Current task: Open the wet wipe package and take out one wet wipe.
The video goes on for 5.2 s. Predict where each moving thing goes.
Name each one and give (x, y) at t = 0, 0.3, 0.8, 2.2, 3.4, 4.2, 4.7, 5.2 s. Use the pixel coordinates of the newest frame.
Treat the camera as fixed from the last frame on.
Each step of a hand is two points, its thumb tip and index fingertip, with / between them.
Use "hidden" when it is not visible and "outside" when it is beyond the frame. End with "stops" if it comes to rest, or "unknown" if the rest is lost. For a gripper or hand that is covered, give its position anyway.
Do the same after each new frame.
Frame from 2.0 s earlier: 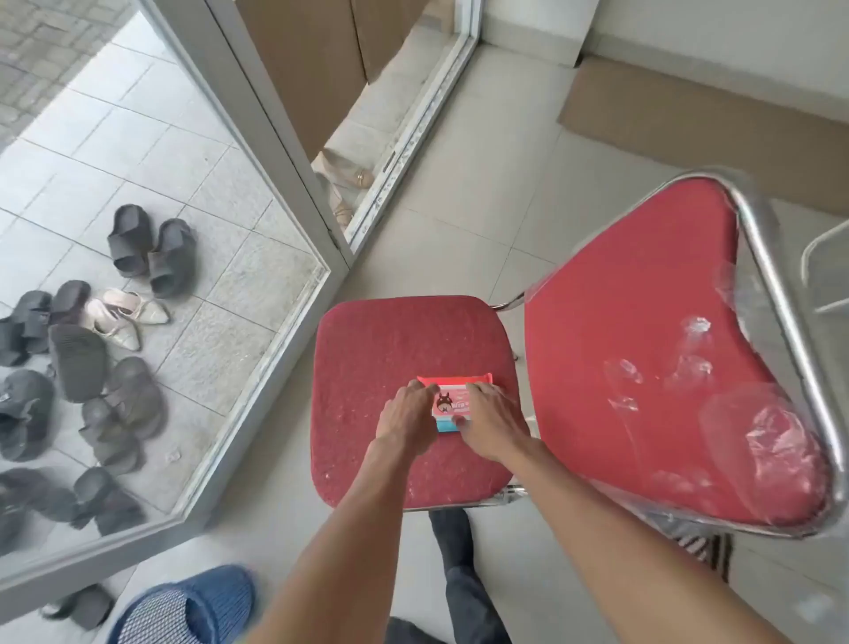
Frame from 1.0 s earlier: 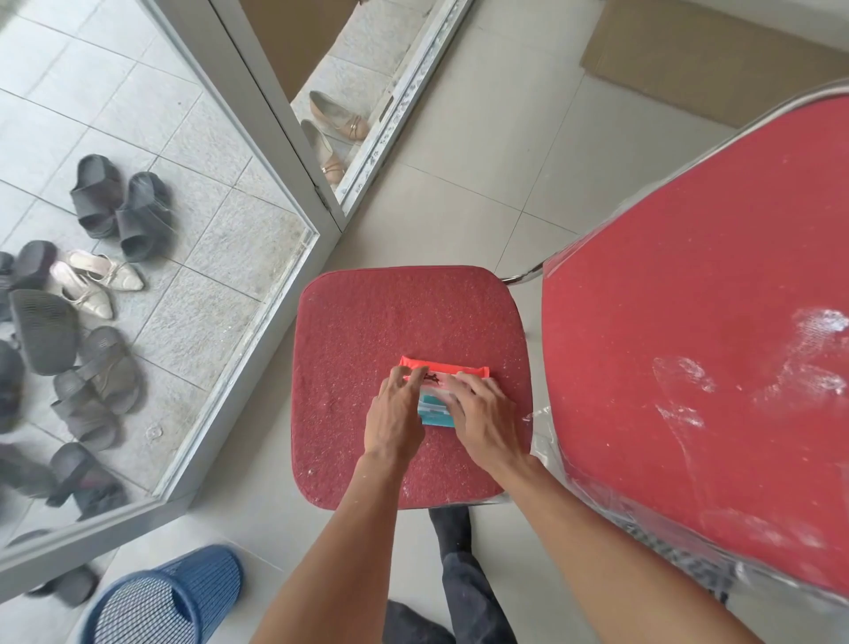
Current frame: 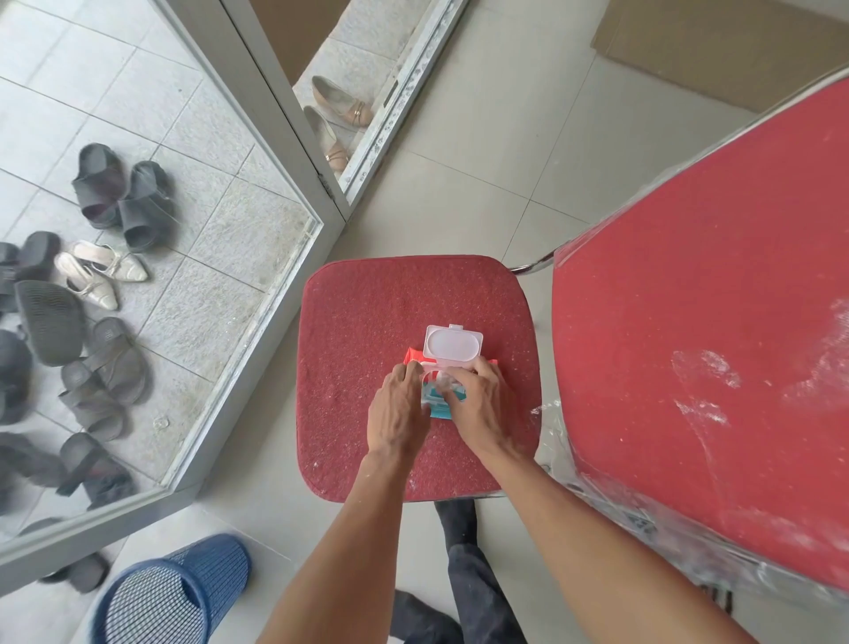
white wet wipe: hidden hidden (445, 374) (472, 325) (469, 322) (464, 329) (442, 381) (433, 402)
left hand: (427, 401)/(420, 371) (425, 405)/(428, 379) (423, 409)/(427, 385) (431, 429)/(452, 382) (426, 403)/(433, 384) (445, 405)/(449, 391) (419, 450)/(431, 433) (424, 452)/(443, 424)
right hand: (438, 386)/(449, 370) (449, 388)/(448, 381) (453, 380)/(454, 383) (492, 333)/(491, 333) (485, 328)/(485, 329) (482, 332)/(484, 334) (455, 383)/(457, 385) (444, 403)/(449, 397)

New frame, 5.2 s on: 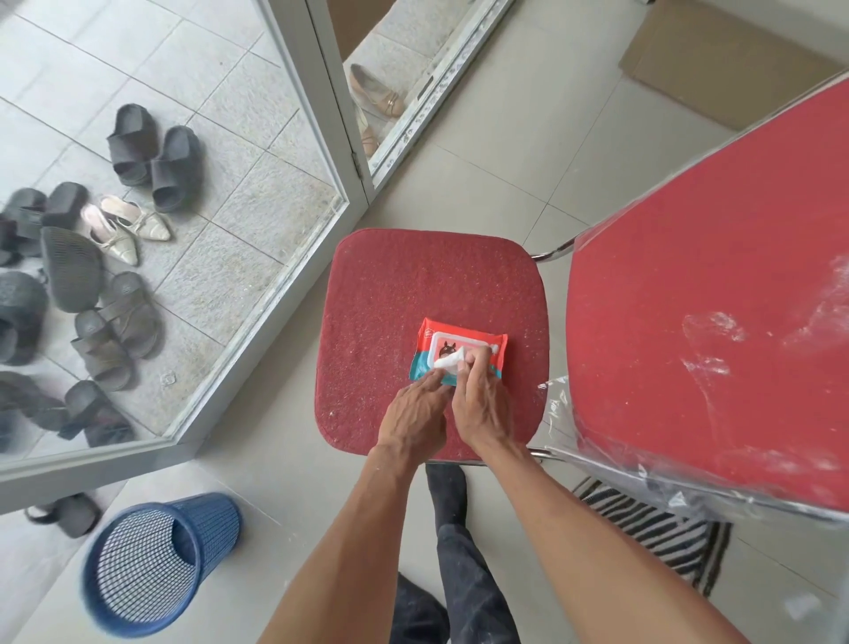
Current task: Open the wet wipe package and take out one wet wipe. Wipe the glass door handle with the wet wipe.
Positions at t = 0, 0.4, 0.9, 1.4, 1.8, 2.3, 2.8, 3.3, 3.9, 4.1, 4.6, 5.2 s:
red and teal wet wipe package: (458, 355) (455, 379) hidden hidden hidden hidden hidden hidden hidden hidden hidden hidden
white wet wipe: (452, 361) (347, 252) hidden hidden hidden hidden hidden hidden hidden hidden hidden hidden
left hand: (437, 409)/(458, 386) (333, 292)/(348, 281) unknown
right hand: (463, 362)/(467, 359) (366, 249)/(367, 258) unknown

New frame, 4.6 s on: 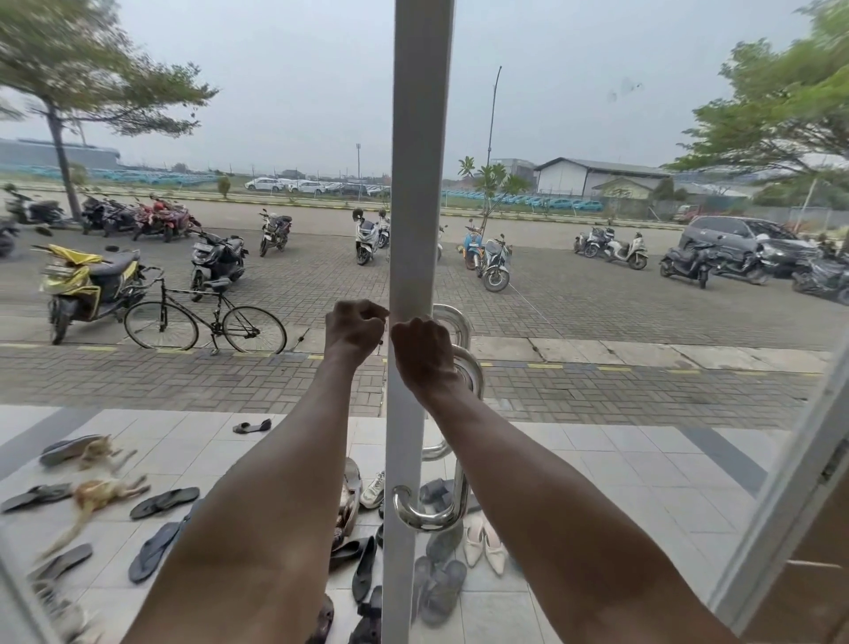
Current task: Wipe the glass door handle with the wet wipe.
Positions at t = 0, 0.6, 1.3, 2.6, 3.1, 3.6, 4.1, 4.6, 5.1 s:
white wet wipe: hidden hidden hidden hidden hidden (403, 342) (415, 348) (442, 356) (440, 354)
left hand: (372, 326)/(388, 316) (368, 327)/(384, 319) (370, 332)/(391, 301) (373, 321)/(390, 294) (366, 329)/(387, 296) (370, 324)/(388, 295) (375, 324)/(391, 294) (391, 322)/(395, 297) (395, 327)/(400, 295)
right hand: (414, 339)/(405, 339) (407, 325)/(401, 333) (409, 326)/(405, 330) (408, 348)/(408, 348) (408, 368)/(406, 367) (409, 348)/(411, 344) (414, 371)/(422, 354) (443, 376)/(451, 352) (446, 375)/(448, 359)

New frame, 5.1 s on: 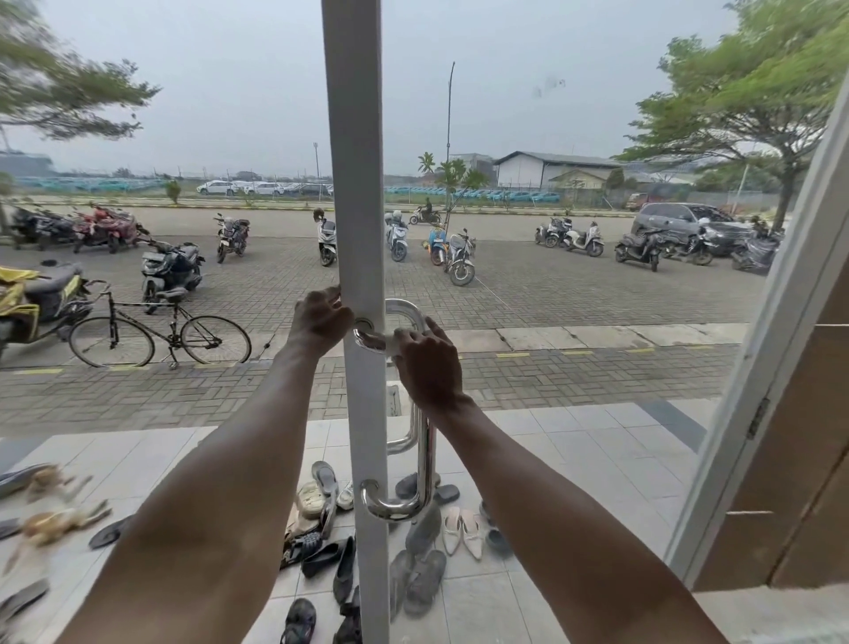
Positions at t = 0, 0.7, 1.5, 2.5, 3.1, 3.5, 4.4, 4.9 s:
white wet wipe: (393, 345) (422, 367) (422, 404) (421, 371) (439, 391) (426, 438) (425, 450) (428, 452)
left hand: (346, 322)/(349, 291) (361, 335)/(350, 306) (371, 333)/(368, 305) (371, 334)/(369, 312) stops
right hand: (400, 365)/(401, 350) (410, 373)/(434, 364) (415, 400)/(427, 409) (418, 367)/(430, 368) (430, 388)/(431, 380) (421, 437)/(424, 438) (422, 451)/(422, 451) (419, 453)/(424, 455)

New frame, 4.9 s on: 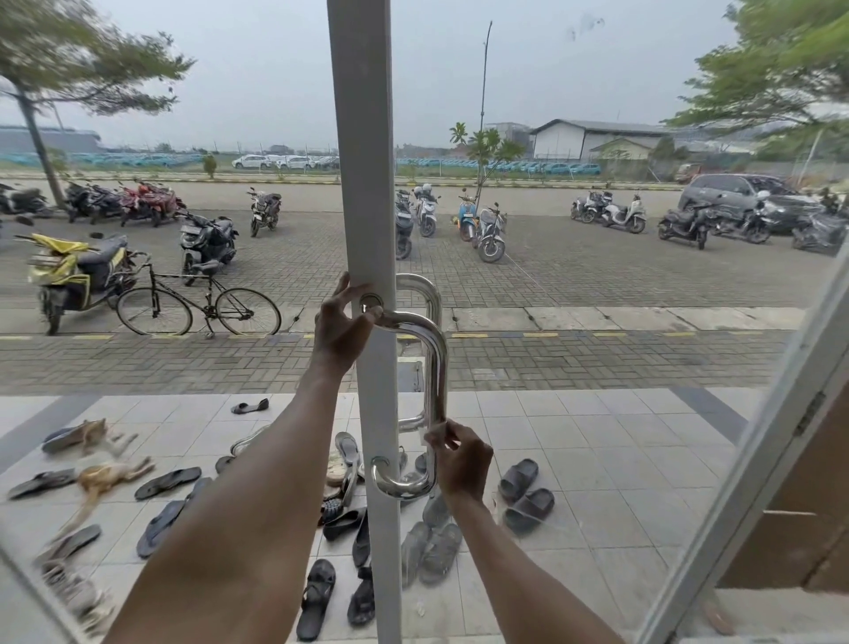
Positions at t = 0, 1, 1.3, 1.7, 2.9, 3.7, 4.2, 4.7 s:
white wet wipe: (436, 434) (437, 450) (437, 444) (432, 482) (425, 490) (431, 466) (424, 490) (435, 464)
left hand: (379, 314)/(378, 294) (376, 315)/(383, 308) (374, 314)/(381, 307) (373, 314)/(379, 306) (350, 431)/(372, 375) (362, 456)/(373, 400) stops
right hand: (427, 435)/(432, 437) (431, 447)/(433, 449) (431, 438)/(432, 446) (426, 480)/(430, 481) (417, 486)/(428, 483) (422, 463)/(438, 460) (417, 481)/(427, 487) (424, 483)/(434, 472)

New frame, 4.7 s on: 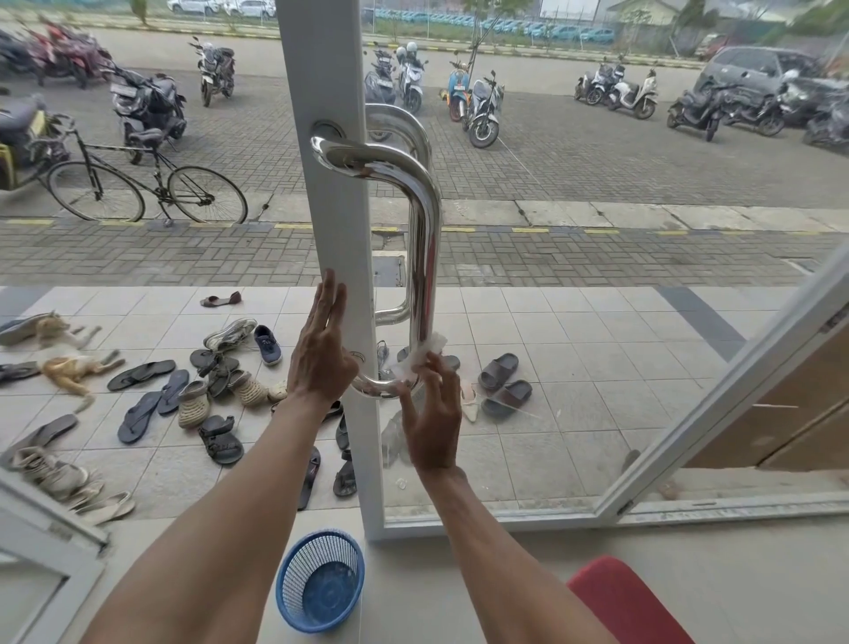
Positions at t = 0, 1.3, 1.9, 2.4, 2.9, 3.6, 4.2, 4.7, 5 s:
white wet wipe: (419, 360) (382, 385) (384, 383) (395, 383) (390, 390) (378, 390) (391, 392) (342, 378) (344, 375)
left hand: (328, 352)/(341, 285) (341, 380)/(356, 332) (357, 400)/(377, 388) (392, 397)/(386, 397) (385, 400)/(392, 387) (358, 387)/(384, 365) (377, 415)/(385, 384) (346, 377)/(346, 379) (351, 369)/(354, 387)
right hand: (406, 381)/(419, 369) (402, 380)/(397, 386) (407, 376)/(399, 372) (412, 327)/(434, 309) (409, 337)/(424, 325) stops

